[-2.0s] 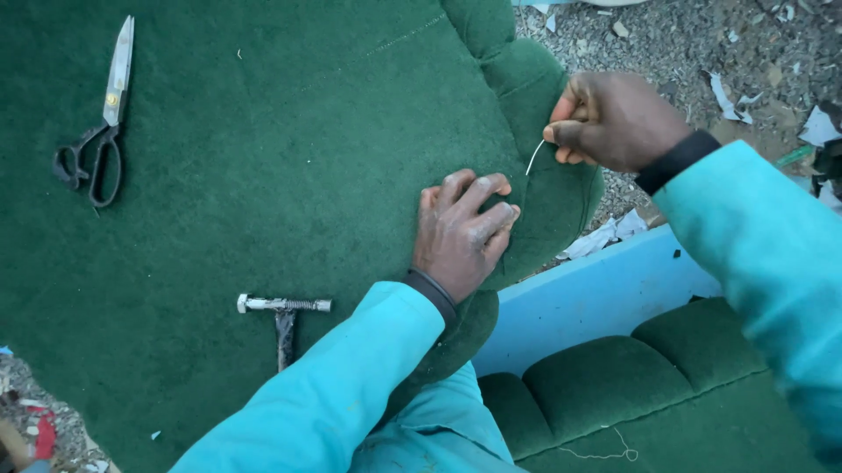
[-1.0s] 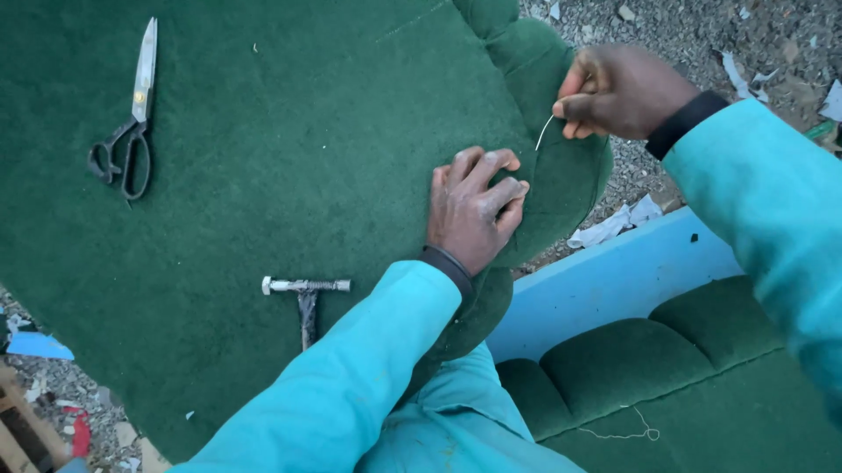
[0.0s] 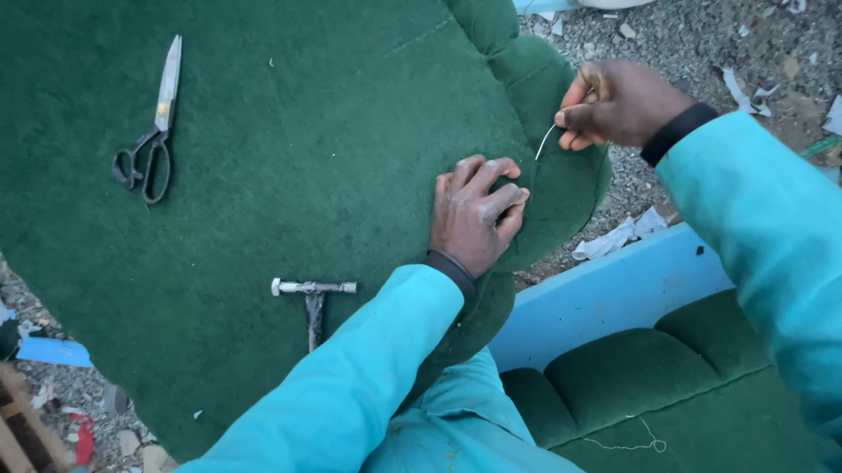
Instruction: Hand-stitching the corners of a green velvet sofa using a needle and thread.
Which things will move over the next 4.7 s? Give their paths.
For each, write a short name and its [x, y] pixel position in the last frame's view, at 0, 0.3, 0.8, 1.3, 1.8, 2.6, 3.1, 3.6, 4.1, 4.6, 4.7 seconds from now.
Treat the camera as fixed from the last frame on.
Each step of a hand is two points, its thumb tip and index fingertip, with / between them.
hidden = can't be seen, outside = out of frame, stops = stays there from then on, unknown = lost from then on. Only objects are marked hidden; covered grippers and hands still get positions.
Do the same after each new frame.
curved needle with green thread: [551, 130] [545, 139] [545, 138] [535, 172] [536, 149] [586, 233] [616, 221] [647, 209] [676, 197] [685, 186] [686, 186]
left hand: [518, 197]/[515, 207] [519, 196]/[516, 207] [521, 194]/[519, 204] [518, 198]/[521, 199] [537, 195]/[514, 197] [589, 288]/[590, 238] [467, 158]/[451, 186] [576, 264]/[560, 277] [529, 193]/[517, 183] [577, 259]/[567, 239] [593, 342]/[592, 319]
right hand: [559, 115]/[569, 118] [551, 130]/[560, 131] [552, 126]/[559, 129] [543, 146]/[546, 150] [539, 127]/[539, 124] [617, 277]/[591, 263] unknown

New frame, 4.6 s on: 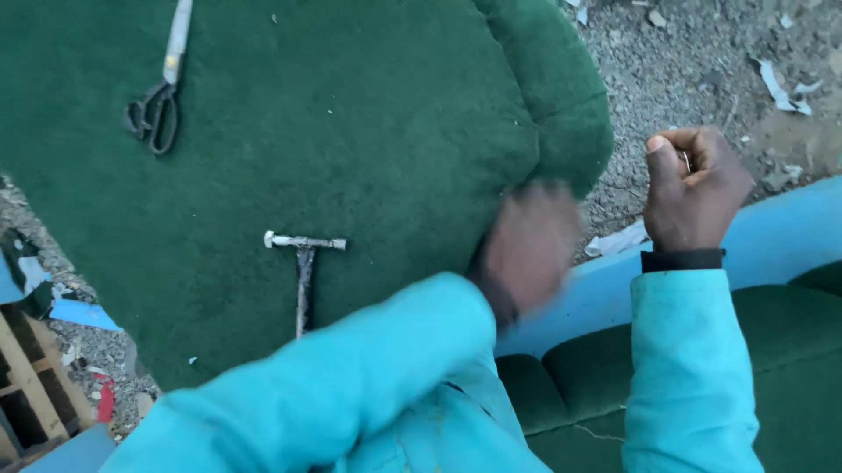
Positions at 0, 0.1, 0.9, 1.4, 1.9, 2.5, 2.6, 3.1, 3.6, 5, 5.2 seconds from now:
curved needle with green thread: [685, 160] [687, 161] [689, 145] [692, 152] [695, 153] [693, 144] [693, 149] [661, 187] [625, 78] [551, 111] [548, 126]
left hand: [571, 234]/[563, 215] [580, 318]/[582, 295] [512, 171]/[519, 154] [541, 156]/[506, 149] [504, 147]/[513, 133] [502, 157]/[508, 156] [522, 149]/[527, 142] [526, 159]/[532, 129] [526, 162]/[530, 134] stops
right hand: [660, 140]/[658, 147] [662, 139]/[660, 145] [657, 127]/[656, 139] [662, 127]/[659, 136] [662, 126]/[659, 136] [665, 119]/[662, 129] [664, 123]/[660, 133] [636, 167]/[638, 171] [633, 76]/[626, 59] [559, 98]/[567, 90] [558, 113]/[565, 107]

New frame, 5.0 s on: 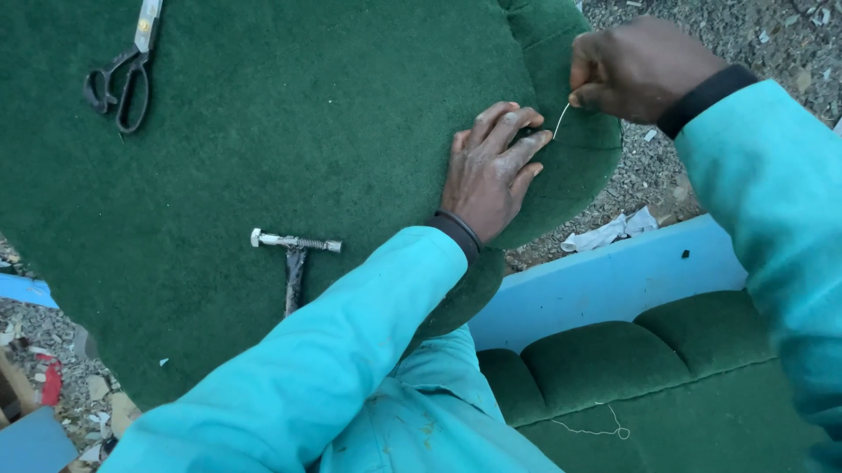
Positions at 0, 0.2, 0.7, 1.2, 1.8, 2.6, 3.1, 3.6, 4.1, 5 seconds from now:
curved needle with green thread: [564, 110] [560, 126] [562, 127] [558, 138] [556, 139] [588, 147] [608, 152] [574, 110] [576, 112] [578, 118]
left hand: [537, 165]/[549, 136] [535, 165]/[548, 142] [534, 164]/[550, 145] [538, 165]/[552, 138] [552, 170]/[547, 173] [537, 228]/[492, 230] [541, 283]/[504, 273] [530, 285]/[505, 269] stops
right hand: [574, 98]/[584, 90] [572, 114]/[580, 108] [572, 110]/[583, 115] [579, 118]/[580, 107] [562, 135]/[556, 109] unknown

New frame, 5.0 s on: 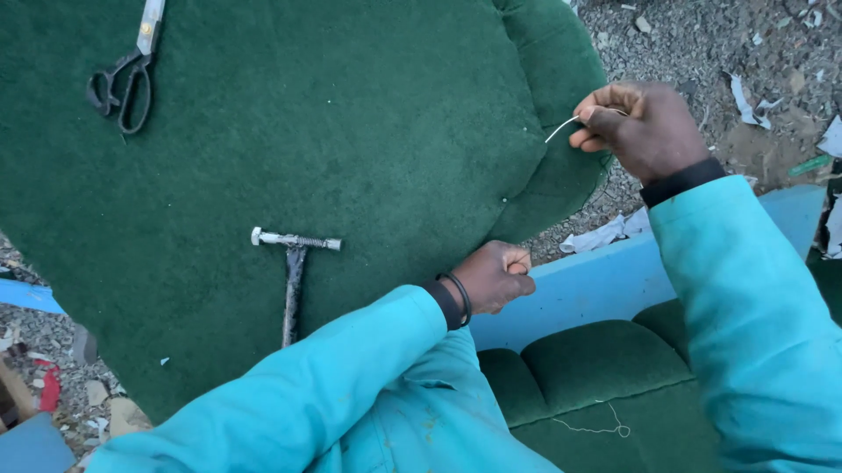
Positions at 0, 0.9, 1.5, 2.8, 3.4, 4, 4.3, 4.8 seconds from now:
curved needle with green thread: [574, 120] [558, 134] [553, 128] [544, 144] [505, 193] outside [747, 258] [562, 217]
left hand: [528, 284]/[506, 270] [529, 286]/[504, 270] [529, 287]/[505, 273] [576, 266]/[584, 231] [499, 232]/[495, 233] [557, 287]/[513, 278] [461, 258]/[462, 285] [539, 219]/[531, 213]
right hand: [579, 112]/[576, 120] [564, 130]/[565, 136] [567, 121]/[576, 121] [571, 127]/[572, 124] [501, 216]/[489, 203] [789, 343]/[770, 325] [708, 312]/[695, 286] [560, 221]/[549, 213]

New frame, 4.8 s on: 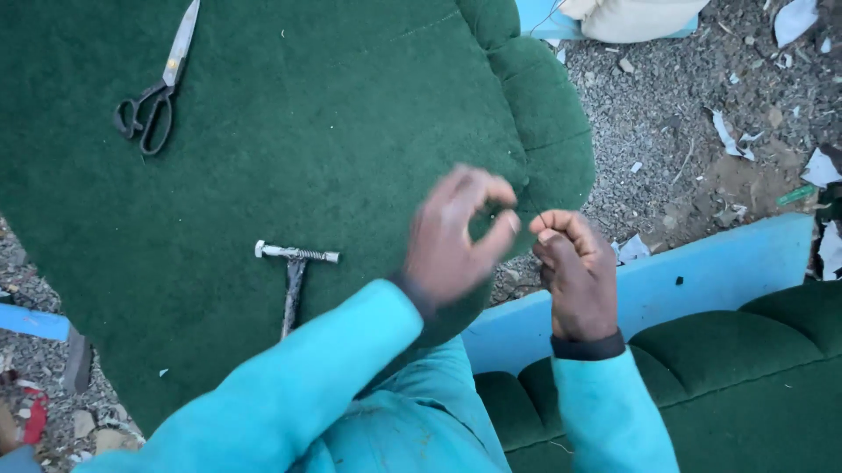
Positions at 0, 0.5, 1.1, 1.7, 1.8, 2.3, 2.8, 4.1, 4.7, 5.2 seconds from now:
curved needle with green thread: [545, 226] [546, 234] hidden hidden hidden [552, 177] [549, 168] [533, 177] [520, 200] [518, 193]
left hand: [521, 224]/[514, 218] [514, 175]/[503, 169] [507, 194]/[518, 171] [539, 250]/[552, 236] [554, 258]/[554, 258] [571, 256]/[541, 271] [586, 258]/[558, 270] [583, 257]/[555, 273] [583, 253]/[568, 278] [507, 271]/[512, 239]
right hand: [543, 229]/[533, 222] [535, 226]/[519, 215] [551, 266]/[540, 254] [571, 293]/[564, 281] [575, 298]/[568, 286] [565, 172]/[565, 178] [559, 163]/[579, 162] [542, 169]/[556, 168] [535, 184]/[539, 175] [550, 174]/[553, 168]

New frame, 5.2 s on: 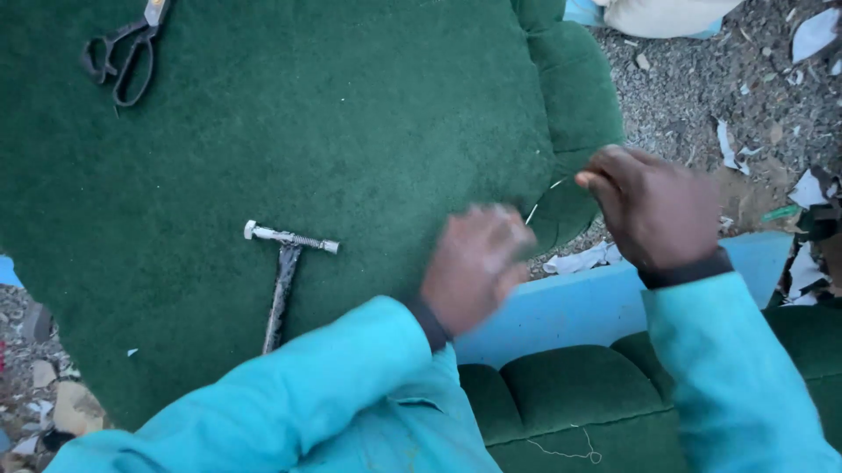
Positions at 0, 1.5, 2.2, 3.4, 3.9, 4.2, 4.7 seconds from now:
curved needle with green thread: [543, 196] [694, 401] [616, 258] [575, 173] [572, 174] [567, 181] [576, 176]
left hand: [521, 277]/[532, 246] [452, 206]/[463, 208] [471, 267]/[461, 299] [472, 255]/[466, 279] [472, 256]/[463, 278] [474, 254]/[451, 284] [472, 254]/[447, 283]
right hand: [583, 180]/[586, 174] [713, 421]/[693, 421] [622, 262]/[624, 253] [587, 172]/[577, 172] [585, 173]/[575, 171] [578, 173]/[574, 183] [595, 167]/[586, 178]

